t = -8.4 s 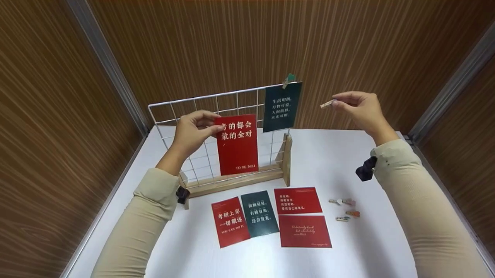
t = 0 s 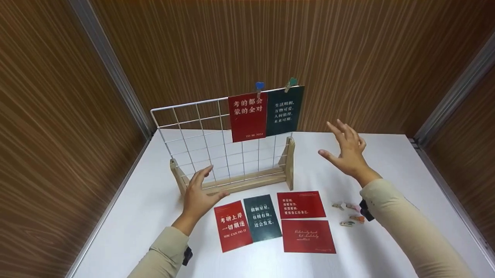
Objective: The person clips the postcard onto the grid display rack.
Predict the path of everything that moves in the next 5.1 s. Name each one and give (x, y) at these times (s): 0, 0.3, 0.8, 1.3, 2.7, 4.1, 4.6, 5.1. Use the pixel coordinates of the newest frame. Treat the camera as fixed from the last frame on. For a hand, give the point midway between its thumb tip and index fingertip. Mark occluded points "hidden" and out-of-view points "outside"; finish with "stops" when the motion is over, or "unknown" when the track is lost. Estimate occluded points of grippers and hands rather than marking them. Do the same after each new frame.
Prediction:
wooden clip with pink heart: (353, 207) (353, 207) (353, 207) (353, 207) (352, 206) (353, 197) (354, 193) (354, 186)
left hand: (225, 177) (226, 186) (227, 199) (226, 206) (226, 211) (224, 208) (222, 207) (223, 204)
right hand: (326, 136) (333, 148) (343, 168) (352, 183) (357, 206) (358, 197) (359, 190) (360, 182)

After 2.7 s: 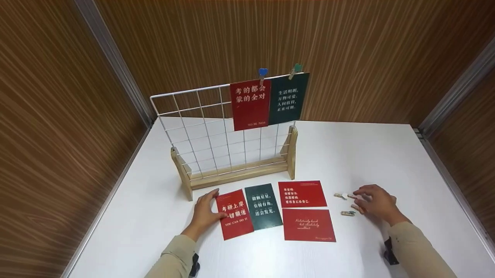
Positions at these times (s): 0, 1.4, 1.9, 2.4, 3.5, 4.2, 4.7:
red postcard reading 考研上岸 一切顺遂: (234, 215) (233, 214) (232, 212) (232, 211) (228, 195) (229, 182) (230, 173)
wooden clip with pink heart: (353, 196) (356, 187) (356, 183) (357, 176) (358, 152) (359, 133) (356, 119)
left hand: (227, 200) (225, 197) (223, 195) (224, 193) (219, 176) (220, 163) (220, 154)
right hand: (358, 196) (359, 187) (361, 180) (362, 172) (363, 151) (363, 132) (360, 119)

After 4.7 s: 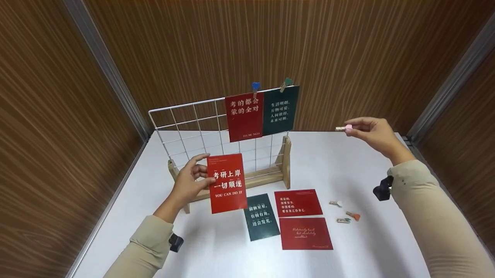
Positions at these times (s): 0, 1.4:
red postcard reading 考研上岸 一切顺遂: (227, 183) (220, 148)
wooden clip with pink heart: (345, 128) (309, 97)
left hand: (217, 165) (208, 130)
right hand: (349, 128) (313, 92)

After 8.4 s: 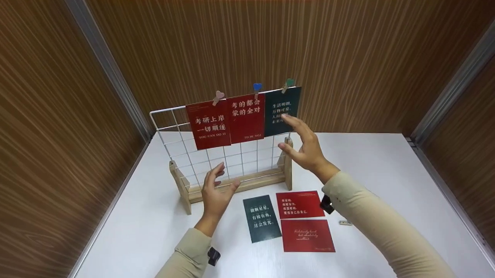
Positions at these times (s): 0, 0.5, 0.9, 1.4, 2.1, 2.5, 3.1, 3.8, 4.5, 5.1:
left hand: (236, 171) (245, 182) (250, 189) (254, 195) (255, 199) stops
right hand: (284, 129) (299, 144) (310, 155) (321, 165) (334, 177) (337, 186) (343, 200) (343, 205) (343, 203) (344, 200)

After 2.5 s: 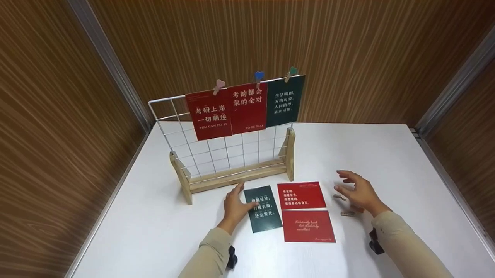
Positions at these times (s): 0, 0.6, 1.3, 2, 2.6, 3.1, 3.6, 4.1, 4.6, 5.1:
green postcard reading 做颗星星: (263, 208) (263, 208) (263, 208) (262, 209) (262, 209) (261, 208) (258, 205) (255, 206) (247, 202) (239, 195)
wooden clip with white heart: (340, 197) (340, 197) (339, 196) (340, 194) (341, 191) (340, 188) (340, 183) (335, 175) (330, 164) (324, 151)
left hand: (255, 190) (256, 193) (256, 193) (255, 192) (254, 191) (252, 191) (249, 190) (247, 189) (241, 183) (231, 176)
right hand: (339, 177) (344, 191) (345, 196) (345, 194) (346, 191) (344, 188) (344, 179) (338, 170) (334, 160) (329, 146)

